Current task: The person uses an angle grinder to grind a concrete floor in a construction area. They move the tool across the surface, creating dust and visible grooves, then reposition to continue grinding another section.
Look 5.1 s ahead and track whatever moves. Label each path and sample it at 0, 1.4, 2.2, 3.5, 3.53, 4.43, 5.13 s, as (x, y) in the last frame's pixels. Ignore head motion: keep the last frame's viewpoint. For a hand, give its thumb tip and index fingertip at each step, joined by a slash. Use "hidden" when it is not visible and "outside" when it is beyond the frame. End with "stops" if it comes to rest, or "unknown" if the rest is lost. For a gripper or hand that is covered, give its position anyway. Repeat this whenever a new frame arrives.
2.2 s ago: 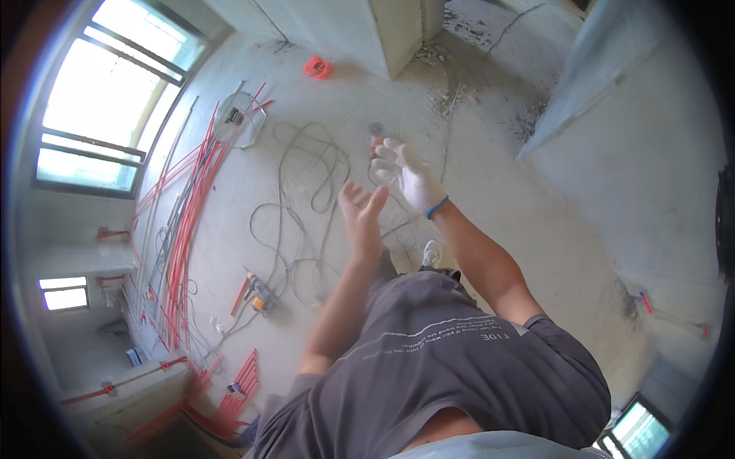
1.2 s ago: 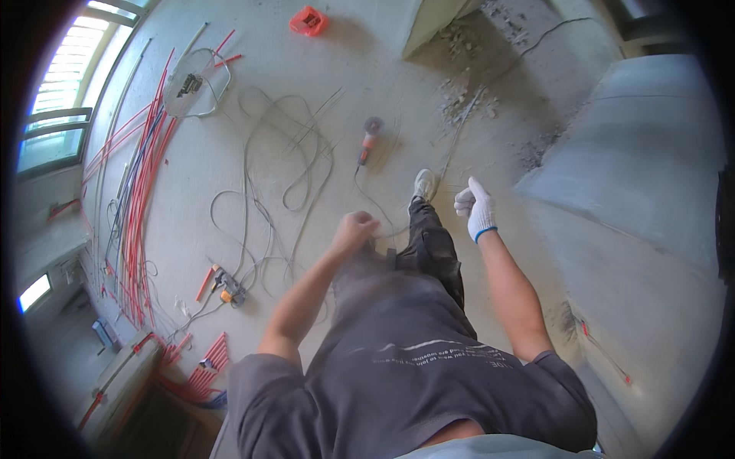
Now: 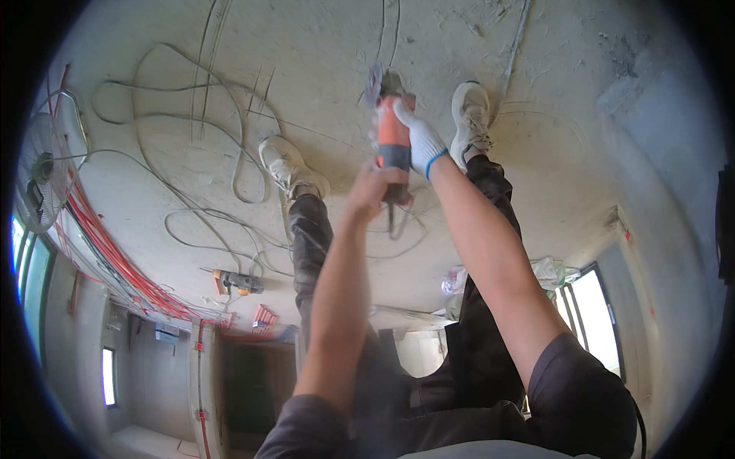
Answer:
orange and black angle grinder: (393, 134) (355, 137) (356, 142) (364, 121) (364, 121) (360, 130) (360, 133)
left hand: (405, 174)/(401, 165) (366, 191)/(347, 178) (353, 187)/(340, 177) (362, 158)/(345, 149) (363, 158)/(345, 149) (363, 172)/(345, 157) (361, 176)/(344, 164)
right hand: (398, 101)/(381, 110) (350, 114)/(350, 117) (357, 115)/(356, 118) (363, 93)/(367, 98) (363, 93)/(367, 98) (361, 101)/(361, 108) (361, 109)/(361, 113)

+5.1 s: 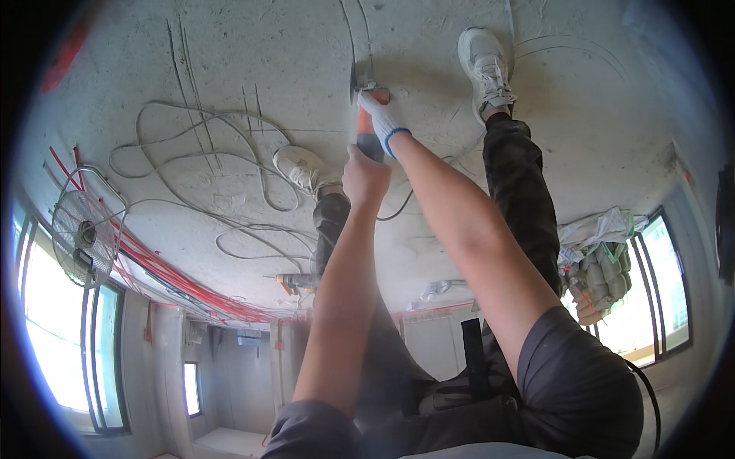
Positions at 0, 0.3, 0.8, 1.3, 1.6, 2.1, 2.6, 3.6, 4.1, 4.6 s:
orange and black angle grinder: (367, 120) (364, 130) (368, 107) (371, 97) (369, 85) (373, 83) (372, 78) (375, 65) (377, 62) (372, 95)
left hand: (380, 166)/(360, 157) (376, 176)/(357, 167) (381, 151)/(361, 147) (388, 140)/(365, 134) (397, 129)/(373, 119) (395, 131)/(366, 122) (396, 125)/(368, 117) (401, 111)/(369, 102) (403, 110)/(372, 102) (393, 145)/(366, 134)
right hand: (362, 94)/(366, 98) (360, 102)/(364, 104) (360, 80)/(364, 84) (361, 67)/(370, 72) (363, 50)/(369, 59) (355, 52)/(370, 60) (354, 46)/(366, 52) (356, 35)/(367, 41) (359, 33)/(374, 37) (361, 69)/(368, 74)

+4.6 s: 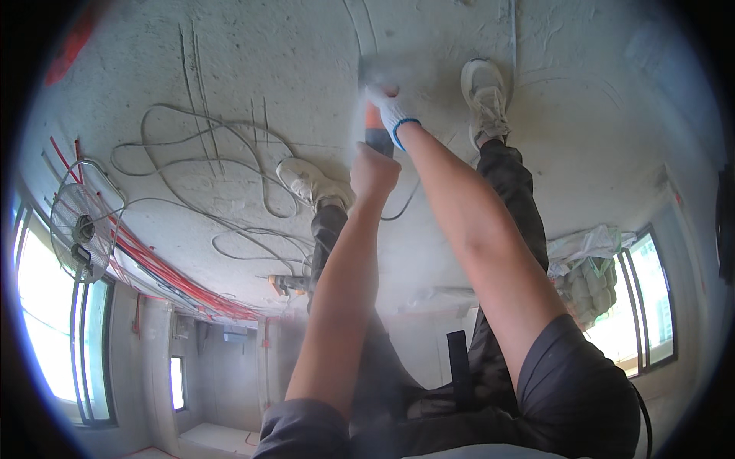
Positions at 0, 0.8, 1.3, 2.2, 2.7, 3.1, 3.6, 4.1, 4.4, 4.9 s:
orange and black angle grinder: (376, 117) (370, 120) (370, 140) (378, 83) (377, 74) (375, 70) (376, 66) (374, 72) (370, 70) (377, 104)
left hand: (392, 167)/(367, 155) (386, 169)/(363, 157) (383, 185)/(361, 173) (402, 131)/(374, 121) (406, 122)/(376, 112) (404, 118)/(375, 111) (405, 114)/(375, 107) (404, 115)/(374, 113) (404, 117)/(376, 109) (397, 157)/(370, 145)
right hand: (367, 91)/(372, 95) (363, 90)/(369, 96) (363, 109)/(366, 111) (357, 54)/(378, 53) (358, 39)/(372, 44) (354, 38)/(368, 43) (354, 34)/(375, 38) (354, 43)/(374, 43) (351, 38)/(375, 38) (364, 79)/(374, 85)

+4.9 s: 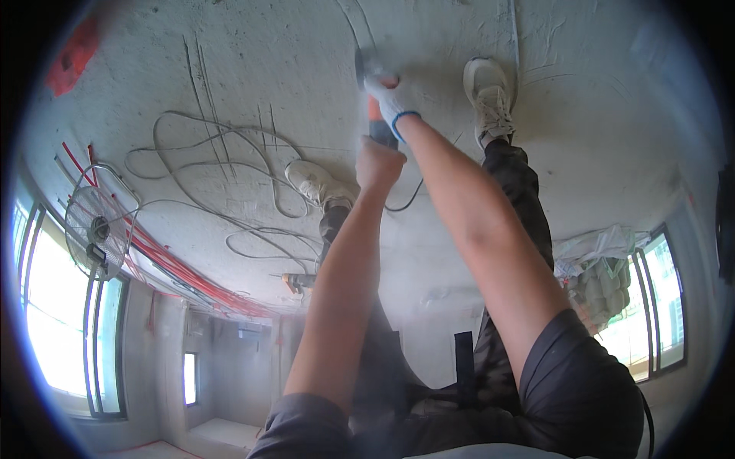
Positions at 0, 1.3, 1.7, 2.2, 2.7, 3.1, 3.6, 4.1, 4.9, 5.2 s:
orange and black angle grinder: (377, 109) (386, 149) (389, 142) (389, 132) (395, 121) (390, 118) (390, 111) (390, 104) (392, 95) (391, 93)
left hand: (398, 160)/(371, 149) (398, 191)/(380, 182) (403, 188)/(382, 176) (408, 178)/(383, 166) (415, 169)/(390, 153) (412, 165)/(386, 153) (413, 159)/(387, 148) (413, 152)/(388, 141) (412, 143)/(389, 134) (411, 141)/(389, 133)
right hand: (363, 84)/(374, 89) (380, 121)/(384, 121) (378, 115)/(382, 116) (380, 102)/(389, 105) (386, 91)/(386, 95) (377, 89)/(381, 94) (375, 83)/(384, 87) (375, 74)/(384, 78) (371, 67)/(391, 66) (370, 62)/(389, 65)

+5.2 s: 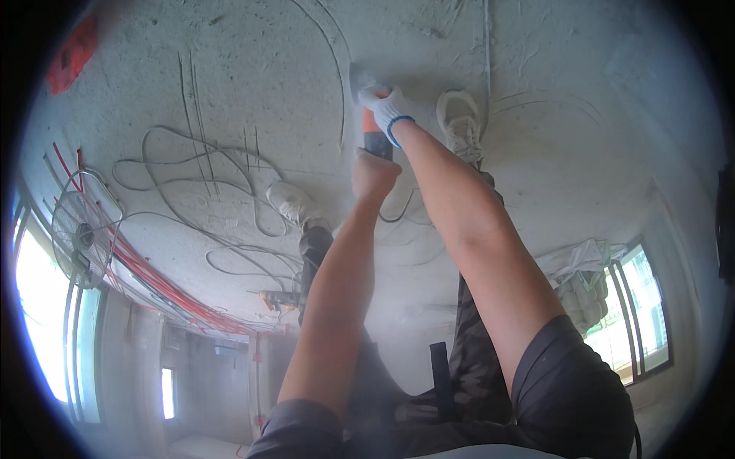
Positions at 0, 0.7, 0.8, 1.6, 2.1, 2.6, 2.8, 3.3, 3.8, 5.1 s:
orange and black angle grinder: (372, 120) (369, 101) (367, 99) (372, 109) (373, 154) (371, 172) (369, 174) (374, 153) (372, 157) (370, 159)
left hand: (389, 167)/(368, 158) (391, 148)/(367, 140) (391, 148)/(367, 140) (392, 157)/(372, 146) (388, 196)/(365, 181) (377, 212)/(361, 200) (376, 216)/(361, 205) (385, 197)/(367, 188) (386, 202)/(364, 189) (384, 205)/(363, 191)
right hand: (355, 90)/(373, 92) (345, 72)/(361, 76) (341, 72)/(356, 79) (354, 78)/(374, 78) (363, 123)/(369, 123) (366, 143)/(367, 144) (366, 149)/(368, 149) (368, 129)/(371, 128) (366, 131)/(374, 131) (361, 133)/(366, 135)

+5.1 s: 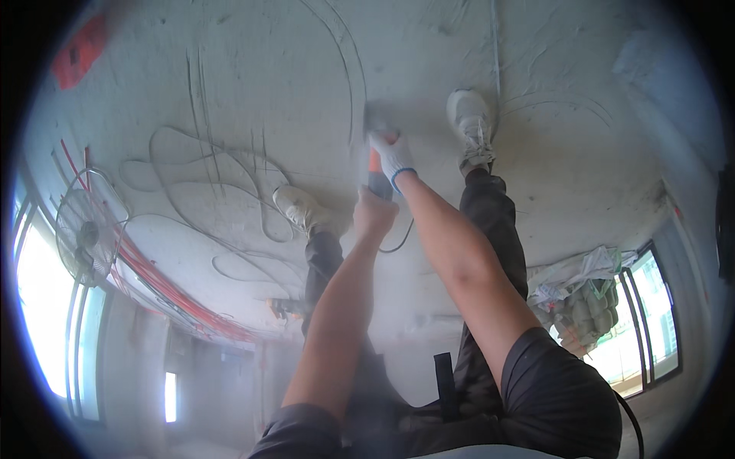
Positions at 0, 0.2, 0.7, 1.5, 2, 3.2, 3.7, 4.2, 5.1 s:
orange and black angle grinder: (378, 161) (381, 134) (374, 106) (358, 174) (371, 136) (378, 86) (374, 68) (386, 70) (381, 54)
left hand: (392, 208)/(371, 194) (401, 181)/(378, 170) (405, 149)/(381, 140) (368, 221)/(349, 210) (388, 184)/(369, 175) (411, 134)/(384, 127) (417, 111)/(391, 108) (425, 114)/(399, 113) (425, 96)/(404, 99)
right hand: (368, 134)/(374, 137) (370, 107)/(377, 110) (360, 75)/(379, 72) (354, 148)/(357, 149) (364, 106)/(370, 108) (358, 59)/(377, 57) (350, 43)/(379, 36) (360, 49)/(390, 40) (349, 33)/(382, 26)

